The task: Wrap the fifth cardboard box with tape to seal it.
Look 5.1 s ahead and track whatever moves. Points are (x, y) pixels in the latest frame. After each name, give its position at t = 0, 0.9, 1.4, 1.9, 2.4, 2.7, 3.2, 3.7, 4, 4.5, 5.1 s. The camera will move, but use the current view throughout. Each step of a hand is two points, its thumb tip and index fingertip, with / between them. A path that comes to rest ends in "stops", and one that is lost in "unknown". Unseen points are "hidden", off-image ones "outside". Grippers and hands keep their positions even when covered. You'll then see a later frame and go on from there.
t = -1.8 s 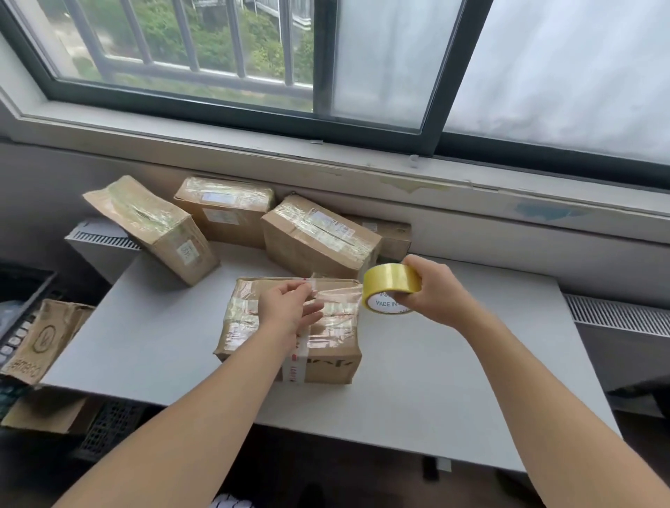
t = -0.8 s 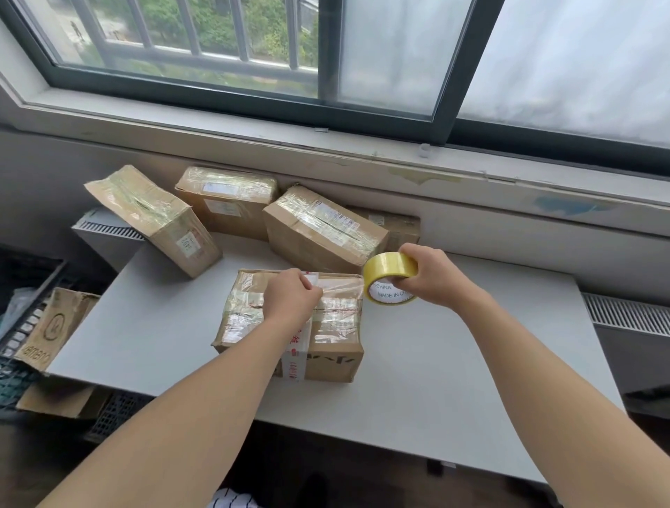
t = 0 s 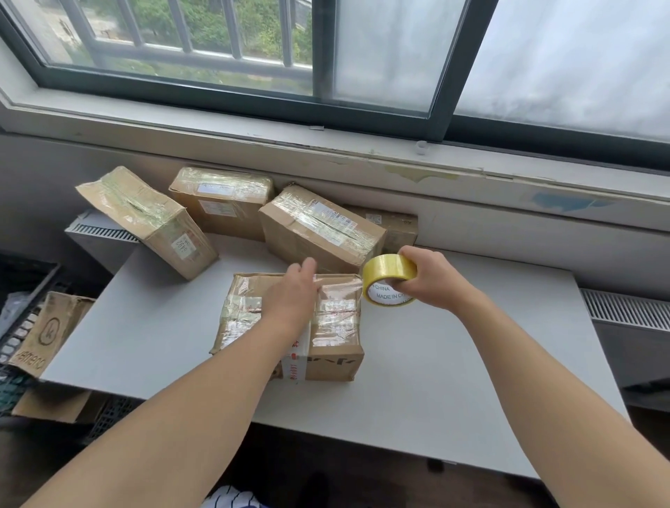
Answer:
cardboard box with red-printed white tape: (292, 327) (275, 322) (168, 289) (177, 264) (197, 267) (198, 277) (198, 278) (196, 284) (199, 286) (198, 285) (192, 294)
yellowish roll of clear packing tape: (388, 280) (336, 244) (159, 183) (186, 164) (225, 168) (231, 178) (222, 189) (210, 222) (201, 254) (224, 250) (221, 248)
left hand: (313, 282)/(307, 278) (296, 336)/(312, 259) (133, 239)/(160, 238) (177, 218)/(185, 202) (219, 225)/(224, 200) (219, 232)/(225, 211) (217, 234)/(220, 224) (216, 236)/(201, 219) (212, 234)/(216, 212) (207, 242)/(213, 216) (201, 249)/(202, 225)
right hand: (391, 283)/(402, 276) (320, 240)/(343, 231) (134, 153)/(157, 173) (174, 138)/(187, 149) (221, 145)/(228, 152) (223, 153)/(241, 161) (223, 164)/(228, 181) (210, 190)/(219, 215) (205, 213)/(196, 216) (218, 222)/(215, 217) (205, 226)/(201, 228)

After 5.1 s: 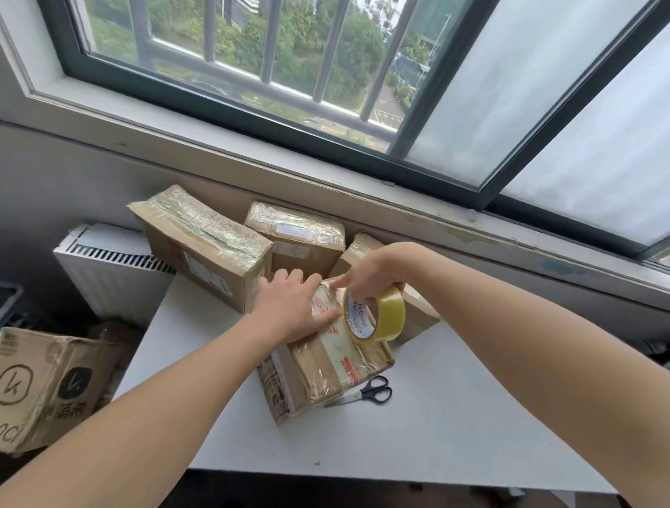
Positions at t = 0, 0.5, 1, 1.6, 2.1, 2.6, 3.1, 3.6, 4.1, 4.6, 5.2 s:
cardboard box with red-printed white tape: (320, 354) (320, 353) (321, 353) (321, 355) (319, 343) (331, 342) (338, 345) (330, 336) (306, 331) (286, 357) (300, 410)
yellowish roll of clear packing tape: (374, 312) (373, 320) (372, 327) (377, 332) (376, 318) (406, 393) (399, 381) (397, 367) (373, 332) (320, 295) (297, 323)
left hand: (339, 309)/(315, 277) (338, 310)/(316, 276) (332, 310)/(316, 267) (335, 311)/(339, 280) (327, 299)/(321, 267) (329, 301)/(327, 269) (378, 345)/(379, 308) (361, 359)/(380, 306) (323, 323)/(365, 282) (280, 307)/(296, 254) (298, 359)/(290, 310)
right hand: (367, 292)/(333, 285) (362, 300)/(342, 288) (358, 306)/(339, 295) (355, 317)/(336, 289) (370, 310)/(360, 272) (393, 369)/(379, 330) (390, 373)/(383, 332) (387, 366)/(386, 321) (370, 341)/(362, 296) (313, 296)/(310, 249) (282, 314)/(284, 276)

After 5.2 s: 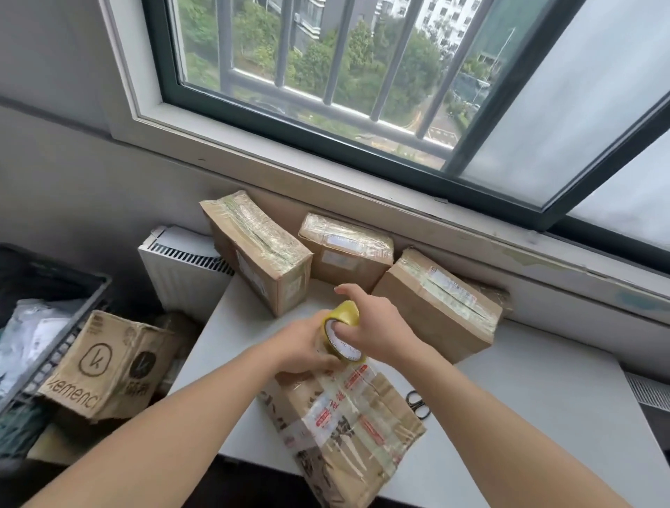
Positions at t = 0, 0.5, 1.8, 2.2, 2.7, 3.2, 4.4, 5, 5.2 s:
cardboard box with red-printed white tape: (340, 419) (338, 415) (341, 425) (347, 432) (353, 428) (358, 435) (357, 418) (337, 388) (333, 388)
yellowish roll of clear packing tape: (344, 332) (429, 442) (437, 486) (430, 480) (430, 472) outside (456, 459) (366, 335) (373, 346)
left hand: (342, 367)/(337, 319) (349, 368)/(333, 310) (344, 380)/(337, 335) (359, 398)/(351, 339) (399, 498)/(409, 411) (391, 496)/(419, 425) (408, 411)/(408, 372) (337, 326)/(347, 298) (340, 326)/(345, 299)
right hand: (331, 321)/(335, 285) (412, 417)/(399, 369) (430, 481)/(416, 425) (424, 482)/(414, 426) (427, 480)/(413, 427) outside/(427, 457) (463, 464)/(442, 397) (357, 323)/(353, 290) (362, 324)/(355, 289)

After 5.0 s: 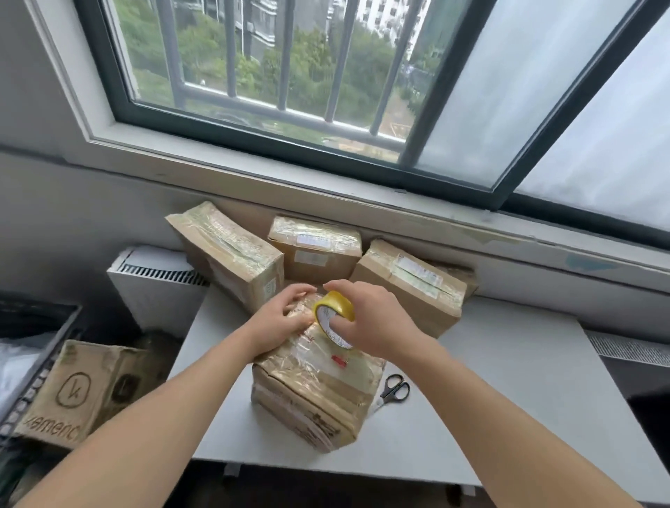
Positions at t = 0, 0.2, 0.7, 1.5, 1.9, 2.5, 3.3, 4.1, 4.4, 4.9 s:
cardboard box with red-printed white tape: (317, 375) (314, 375) (317, 374) (318, 371) (319, 373) (296, 366) (301, 405) (305, 398) stops
yellowish roll of clear packing tape: (336, 319) (344, 329) (406, 379) (406, 407) (392, 409) (393, 383) (286, 337) (412, 406) (419, 426) (426, 404)
left hand: (311, 317)/(318, 290) (314, 317)/(316, 291) (314, 318)/(323, 293) (318, 318)/(326, 289) (342, 378)/(365, 331) (358, 375)/(371, 328) (291, 363)/(286, 320) (289, 368)/(286, 323) stops
right hand: (326, 310)/(320, 279) (331, 310)/(322, 279) (402, 363)/(366, 331) (400, 398)/(388, 351) (385, 401)/(388, 348) (389, 383)/(389, 331) (297, 347)/(284, 300) (411, 400)/(377, 361) (415, 417)/(388, 380) (421, 416)/(404, 388)

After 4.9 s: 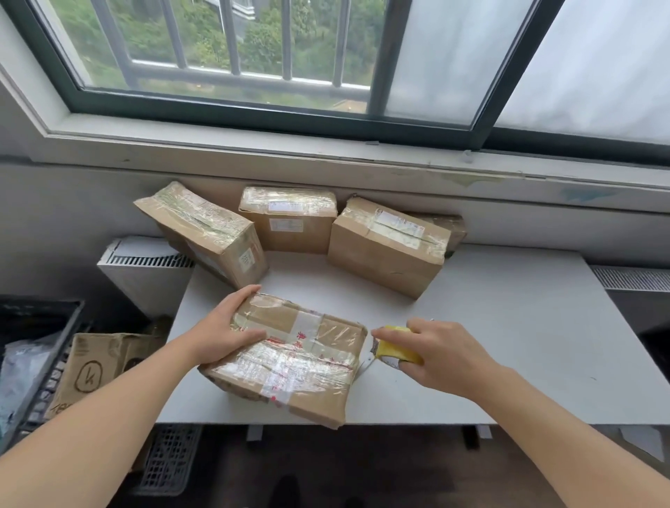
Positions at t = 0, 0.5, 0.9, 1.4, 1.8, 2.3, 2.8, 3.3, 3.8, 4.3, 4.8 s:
cardboard box with red-printed white tape: (287, 358) (288, 357) (295, 360) (286, 354) (299, 350) (292, 363) (293, 350) (292, 349) (295, 348) (273, 347) (289, 386)
yellowish roll of clear packing tape: (396, 348) (381, 366) (376, 367) (379, 363) (358, 309) (285, 282) (387, 325) (384, 353) (383, 352) (364, 340) (302, 291)
left hand: (266, 334)/(262, 287) (266, 330)/(253, 286) (271, 296)/(259, 276) (374, 366)/(367, 314) (322, 314)/(332, 283) (291, 308)/(290, 277) (288, 311)/(284, 264) (290, 309)/(290, 266) (298, 279)/(286, 279) (338, 342)/(344, 282) (291, 326)/(302, 275)
right hand: (391, 359)/(374, 335) (381, 371)/(365, 343) (374, 384)/(363, 344) (372, 373)/(362, 339) (364, 315)/(349, 271) (287, 286)/(269, 247) (383, 319)/(347, 289) (380, 355)/(366, 320) (379, 354)/(368, 320) (356, 335)/(343, 309) (274, 277)/(270, 254)

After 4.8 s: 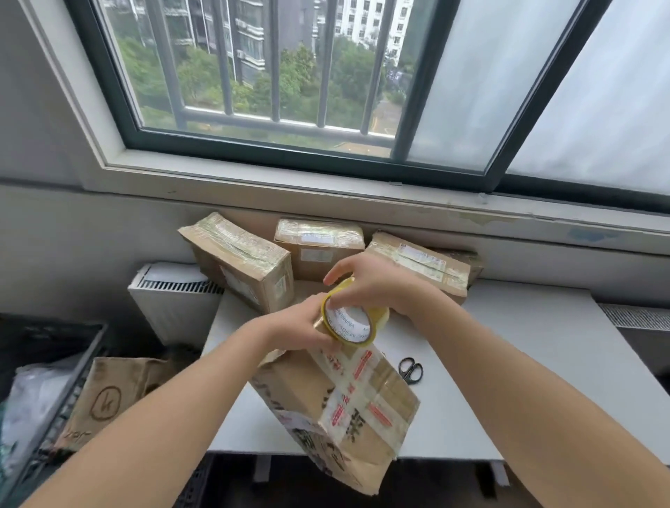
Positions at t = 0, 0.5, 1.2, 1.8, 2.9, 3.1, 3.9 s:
cardboard box with red-printed white tape: (335, 408) (341, 408) (338, 402) (338, 401) (340, 397) (331, 376) (360, 371)
yellowish roll of clear packing tape: (353, 314) (317, 314) (356, 344) (363, 355) (363, 345) (353, 329) (386, 352)
left hand: (337, 349)/(344, 301) (323, 358)/(322, 342) (317, 350)/(308, 316) (318, 340)/(314, 321) (329, 327)/(320, 310) (322, 310)/(312, 291) (379, 358)/(352, 344)
right hand: (329, 300)/(322, 280) (288, 305)/(293, 298) (321, 334)/(307, 324) (320, 336)/(315, 332) (337, 336)/(340, 308) (344, 330)/(342, 297) (371, 329)/(358, 313)

